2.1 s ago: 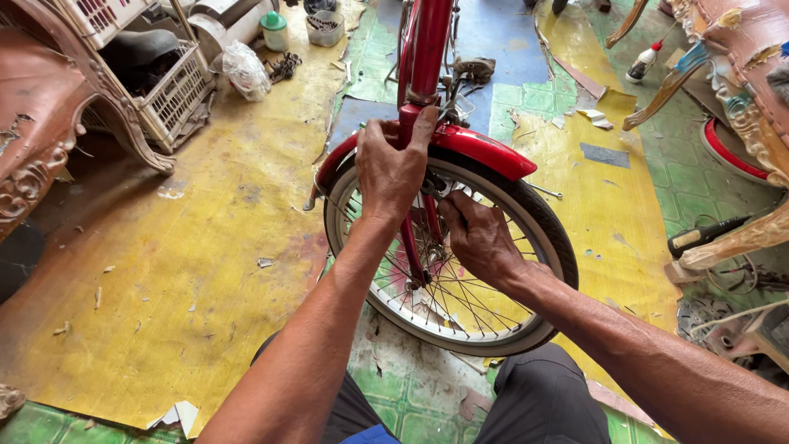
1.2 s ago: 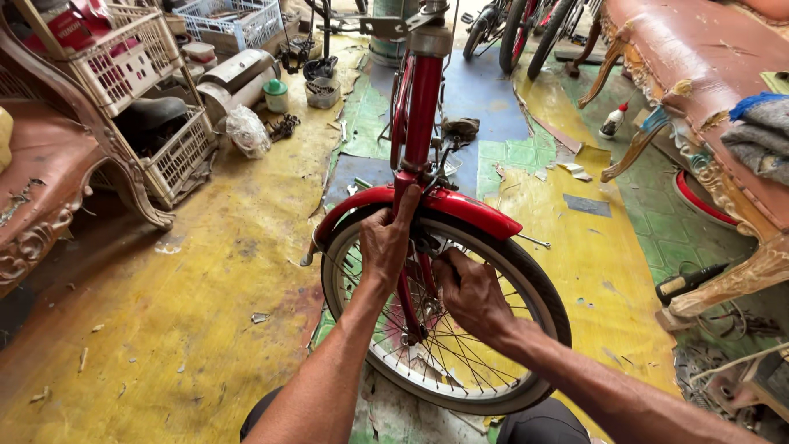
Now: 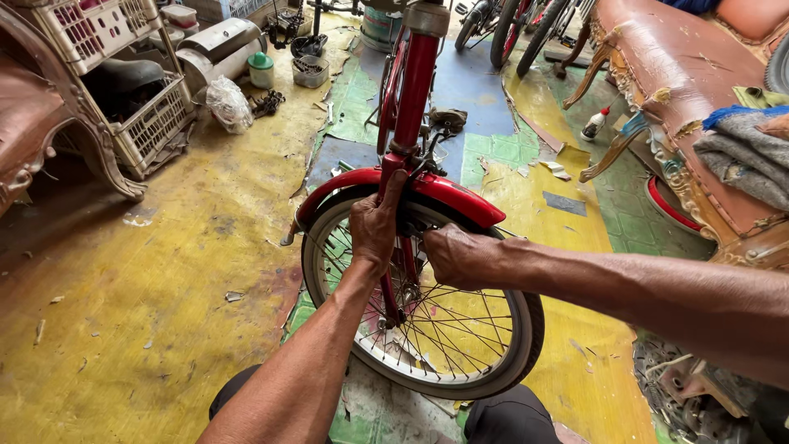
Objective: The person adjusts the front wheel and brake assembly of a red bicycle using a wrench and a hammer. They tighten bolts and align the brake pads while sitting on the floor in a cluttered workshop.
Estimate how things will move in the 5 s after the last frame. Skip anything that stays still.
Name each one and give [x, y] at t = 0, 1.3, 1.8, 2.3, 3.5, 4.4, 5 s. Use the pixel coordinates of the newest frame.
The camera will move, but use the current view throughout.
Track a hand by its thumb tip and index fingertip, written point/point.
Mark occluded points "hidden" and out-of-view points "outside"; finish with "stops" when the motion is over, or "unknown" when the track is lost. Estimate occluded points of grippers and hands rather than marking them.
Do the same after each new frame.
small metal wrench: [425, 234] [428, 240] [421, 238] [419, 236] [427, 245] [462, 300] [464, 322]
red bicycle: [397, 166] [403, 170] [403, 169] [404, 168] [405, 175] [415, 189] [413, 189]
left hand: [396, 175]/[399, 216] [401, 181]/[398, 223] [383, 175]/[386, 224] [384, 177]/[399, 225] [386, 184]/[395, 228] [426, 249]/[403, 238] [429, 251]/[417, 250]
right hand: [446, 261]/[464, 246] [427, 248]/[432, 252] [418, 245]/[421, 259] [416, 244]/[413, 257] [423, 254]/[429, 267] [465, 313]/[471, 320] [471, 331]/[477, 341]

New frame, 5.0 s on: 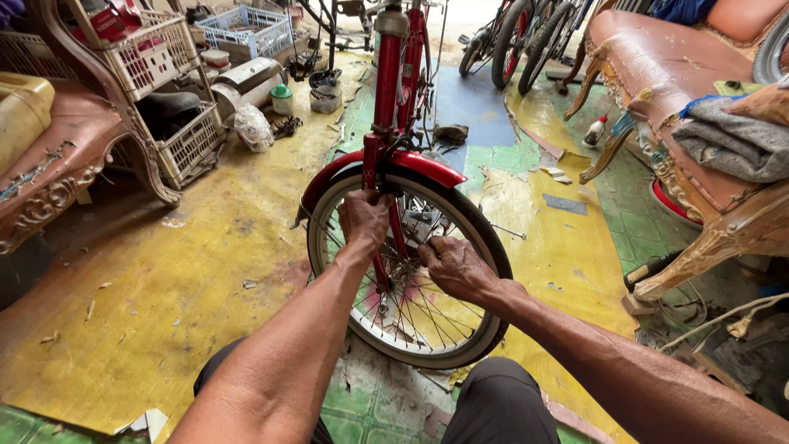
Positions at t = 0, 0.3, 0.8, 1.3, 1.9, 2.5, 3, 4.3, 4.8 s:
small metal wrench: [417, 244] [409, 225] [279, 195] [199, 232] hidden hidden hidden hidden hidden
red bicycle: [377, 147] [376, 148] [342, 144] [342, 144] [342, 144] [342, 144] [342, 144] [371, 141] [374, 140]
left hand: [392, 196]/[385, 197] [384, 196]/[376, 202] [287, 197]/[294, 208] [146, 194]/[168, 215] [153, 225]/[169, 214] [180, 247]/[193, 220] [210, 189]/[203, 177] [357, 191]/[354, 199] [376, 162]/[370, 165]
right hand: [420, 248]/[430, 262] [413, 227]/[415, 240] [293, 210]/[309, 220] outside unknown

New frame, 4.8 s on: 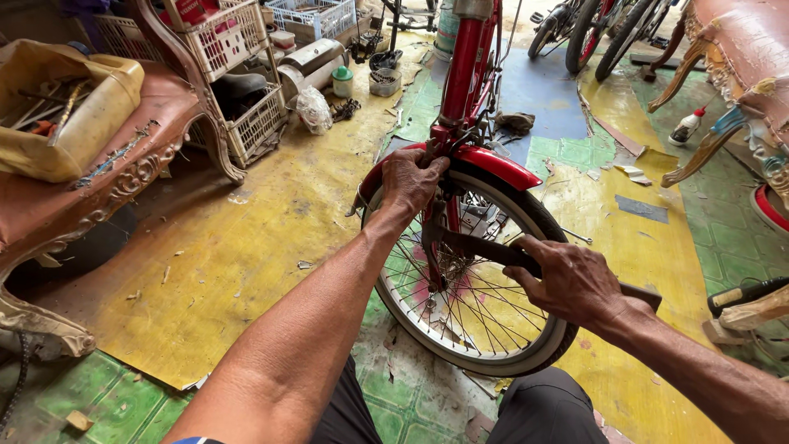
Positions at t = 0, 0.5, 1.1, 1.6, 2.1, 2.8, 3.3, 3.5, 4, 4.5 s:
claw hammer with dark wooden handle: [518, 258] [521, 252] [518, 271] [529, 252] [515, 272] [526, 274] [525, 272] [522, 275] [534, 260] [529, 258]
right hand: [507, 274]/[519, 258] [512, 267]/[521, 254] [508, 282]/[514, 262] [514, 273]/[519, 263] [510, 280]/[521, 269] [518, 284]/[528, 270] [519, 287]/[530, 271] [514, 288]/[523, 269] [517, 273]/[523, 262] [520, 268]/[533, 254]

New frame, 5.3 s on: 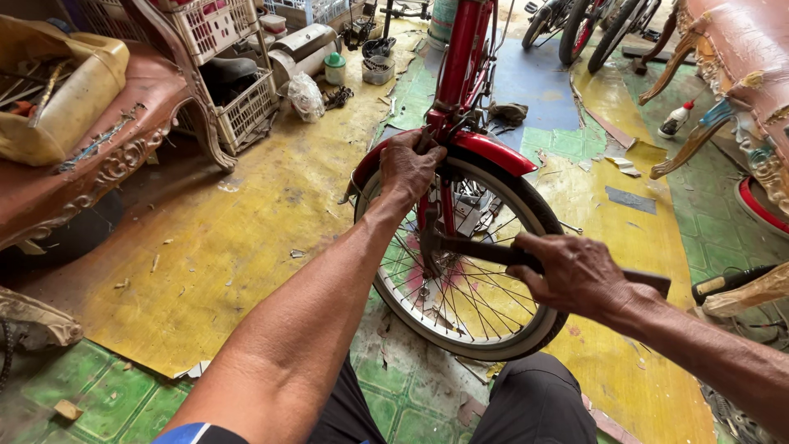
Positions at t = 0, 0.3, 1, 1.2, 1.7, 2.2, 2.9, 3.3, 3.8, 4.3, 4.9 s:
claw hammer with dark wooden handle: [520, 258] [521, 246] [529, 243] [538, 235] [530, 246] [424, 169] hidden hidden hidden outside outside
red bicycle: [441, 123] [439, 122] [440, 122] [441, 122] [441, 122] [438, 119] [413, 129] [397, 102] [406, 102] [420, 120] [440, 111]
left hand: [445, 151]/[439, 149] [445, 151]/[438, 150] [446, 147]/[439, 150] [445, 147]/[442, 147] [441, 148]/[440, 148] [391, 165]/[389, 168] [337, 191]/[335, 171] [336, 191]/[341, 205] [367, 185]/[363, 180] [400, 174]/[395, 171] [422, 172]/[425, 203]
right hand: [508, 267]/[519, 252] [512, 256]/[520, 242] [519, 252]/[526, 239] [521, 252]/[523, 234] [528, 251]/[531, 235] [448, 208]/[448, 173] outside unknown

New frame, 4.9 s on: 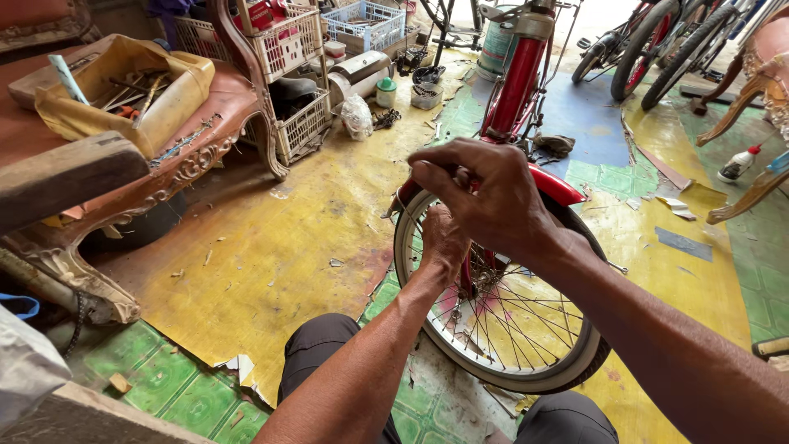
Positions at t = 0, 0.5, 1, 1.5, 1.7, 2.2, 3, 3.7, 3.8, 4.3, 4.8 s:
small metal wrench: hidden hidden hidden [502, 249] [511, 251] [519, 211] [514, 197] [505, 185] [504, 185] [507, 219] [501, 215]
left hand: [477, 193]/[476, 223] [470, 201]/[480, 223] [478, 208]/[491, 223] [494, 220]/[505, 235] [503, 227]/[511, 244] [495, 209]/[491, 204] [489, 201]/[490, 192] [491, 202]/[494, 196] stops
right hand: [419, 175]/[416, 158] [478, 204]/[475, 192] [484, 254]/[482, 243] [499, 265]/[507, 256] [520, 261]/[517, 263] [535, 214]/[539, 224] [529, 205]/[533, 220] [535, 185]/[540, 191] [534, 187]/[541, 194] [517, 224]/[517, 236] [505, 223]/[502, 235]

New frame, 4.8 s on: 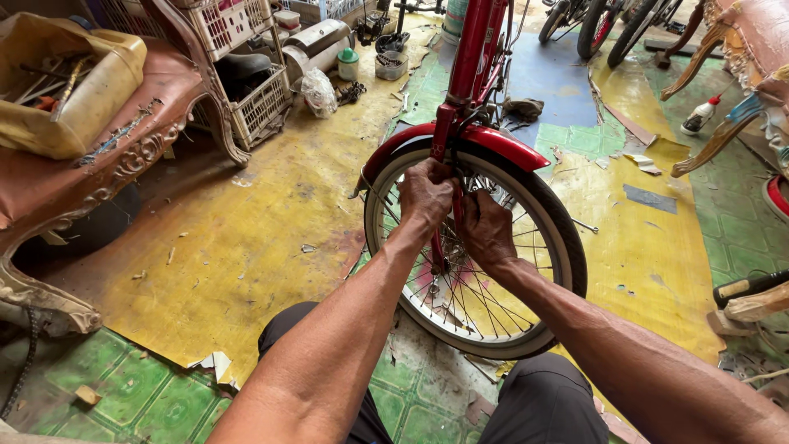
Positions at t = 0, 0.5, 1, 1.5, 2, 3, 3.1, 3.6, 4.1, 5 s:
left hand: [453, 181]/[455, 169] [460, 182]/[448, 159] [461, 156]/[426, 137] [459, 153]/[444, 144] [454, 155]/[435, 140] [451, 157]/[433, 138] [450, 157]/[432, 136] [455, 153]/[428, 124] [456, 153]/[445, 146] [471, 152]/[454, 145]
right hand: [466, 195]/[465, 208] [458, 203]/[459, 207] [464, 207]/[469, 212] [462, 217]/[472, 219] [460, 220]/[476, 213] [481, 208]/[488, 210] [479, 207]/[491, 211] [466, 201]/[470, 205] [460, 181]/[469, 202] [466, 199]/[478, 192]

